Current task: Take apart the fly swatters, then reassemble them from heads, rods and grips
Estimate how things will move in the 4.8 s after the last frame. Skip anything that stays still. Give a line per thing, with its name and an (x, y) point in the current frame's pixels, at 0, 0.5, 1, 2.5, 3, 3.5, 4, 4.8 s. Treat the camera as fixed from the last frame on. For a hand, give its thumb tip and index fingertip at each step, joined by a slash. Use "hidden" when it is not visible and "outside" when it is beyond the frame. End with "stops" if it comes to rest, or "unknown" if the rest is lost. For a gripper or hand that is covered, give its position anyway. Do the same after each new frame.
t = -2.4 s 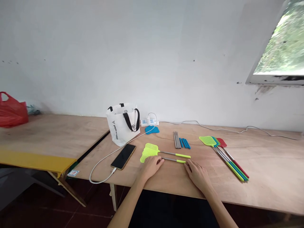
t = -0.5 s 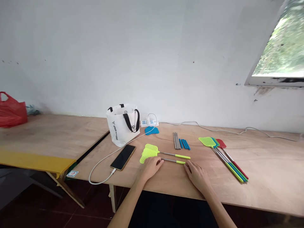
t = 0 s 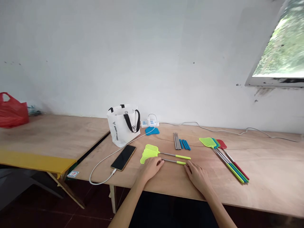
lime green fly swatter: (168, 155) (168, 154) (167, 156) (167, 156) (167, 158) (168, 157) (187, 144) (211, 153)
lime green fly swatter: (166, 160) (166, 160) (166, 161) (167, 161) (167, 162) (168, 161) (185, 145) (207, 153)
left hand: (163, 161)/(159, 168) (163, 161)/(159, 167) (159, 157)/(158, 161) (152, 157)/(152, 149) (152, 158)/(152, 151) (153, 155)/(151, 149) (149, 149)/(147, 146) (155, 160)/(157, 156)
right hand: (186, 166)/(186, 169) (187, 165)/(184, 160) (187, 165)/(183, 166) (189, 167)/(180, 161) (186, 166)/(181, 164) (187, 167)/(181, 166) (203, 160)/(199, 156) (223, 166)/(220, 160)

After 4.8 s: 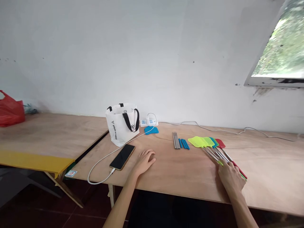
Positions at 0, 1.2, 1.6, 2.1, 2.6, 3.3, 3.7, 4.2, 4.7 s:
lime green fly swatter: (210, 152) (213, 153) (215, 155) stops
lime green fly swatter: (207, 153) (210, 154) (213, 155) stops
right hand: (222, 165)/(219, 159) (221, 167)/(218, 161) (199, 163)/(196, 157) (180, 169)/(174, 164) (179, 169)/(174, 164) (179, 169)/(174, 164) (179, 169)/(174, 165) (179, 169)/(174, 165) (180, 169)/(178, 160)

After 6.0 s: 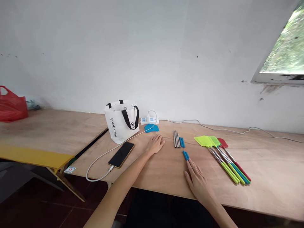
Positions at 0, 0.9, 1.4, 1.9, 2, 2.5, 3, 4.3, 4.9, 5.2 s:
blue grip: (185, 156) (177, 159) (182, 159) (194, 156) (197, 155) (201, 158) stops
blue grip: (188, 156) (180, 159) (184, 159) (196, 156) (199, 155) (203, 158) stops
metal rod: (174, 139) (175, 138) (161, 146) (165, 167) (166, 165) (168, 165) stops
metal rod: (175, 139) (177, 138) (162, 145) (166, 165) (167, 163) (169, 163) stops
left hand: (165, 142)/(164, 137) (177, 147)/(179, 148) (174, 150)/(172, 149) (186, 163)/(182, 165) (186, 160)/(182, 163) (164, 136)/(161, 134) (157, 131)/(152, 127) (159, 130)/(154, 125) (158, 132)/(153, 128) (157, 133)/(153, 128)
right hand: (185, 173)/(185, 160) (177, 177)/(176, 164) (180, 174)/(179, 163) (194, 169)/(192, 161) (196, 168)/(194, 161) (195, 168)/(193, 158) (169, 166)/(164, 161) stops

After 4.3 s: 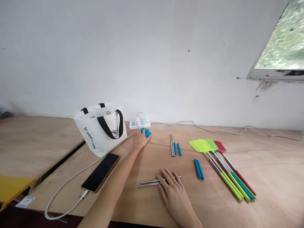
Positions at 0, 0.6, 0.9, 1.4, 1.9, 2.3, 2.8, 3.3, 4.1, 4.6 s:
blue grip: (197, 169) (197, 169) (197, 169) (197, 169) (197, 169) (197, 169) (197, 169) (197, 169) (191, 169) (191, 185)
metal rod: (159, 183) (159, 183) (159, 183) (159, 183) (159, 183) (162, 184) (166, 179) (168, 180) (169, 181) (162, 187)
metal rod: (160, 180) (160, 180) (160, 180) (160, 180) (159, 181) (163, 182) (166, 177) (168, 178) (170, 180) (163, 184)
blue swatter heads: (144, 134) (141, 137) (141, 138) (140, 148) (129, 170) (124, 178) (123, 179) (124, 177) (119, 180) (119, 180)
left hand: (150, 135)/(145, 130) (149, 137)/(144, 133) (148, 139)/(144, 133) (149, 146)/(146, 143) (142, 168)/(145, 161) (139, 175)/(144, 164) (138, 176)/(143, 171) (136, 180)/(142, 177) (166, 195)/(173, 182) (160, 184)/(164, 182)
right hand: (161, 184)/(155, 176) (161, 183)/(155, 177) (161, 183)/(155, 177) (161, 184)/(156, 176) (170, 185)/(157, 177) (168, 186)/(161, 177) (182, 188)/(166, 175) (181, 179)/(178, 169) (184, 181)/(181, 174) (186, 181)/(181, 178)

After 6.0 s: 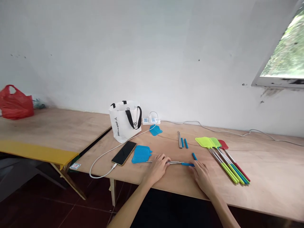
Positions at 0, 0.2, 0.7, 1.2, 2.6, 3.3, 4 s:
blue grip: (188, 165) (186, 164) (185, 166) (184, 166) (178, 161) (180, 168) (180, 168)
blue grip: (194, 156) (194, 156) (194, 156) (194, 156) (189, 158) (185, 164) (192, 163)
left hand: (169, 163)/(172, 163) (170, 163)/(173, 164) (170, 164)/(174, 164) (170, 163)/(174, 164) (174, 167)/(171, 167) (173, 164)/(175, 166) (172, 162)/(174, 164)
right hand: (192, 166)/(189, 166) (191, 168)/(185, 165) (192, 170)/(183, 164) (189, 168)/(183, 166) (194, 166)/(189, 158) (192, 168)/(185, 164) (197, 165)/(191, 163)

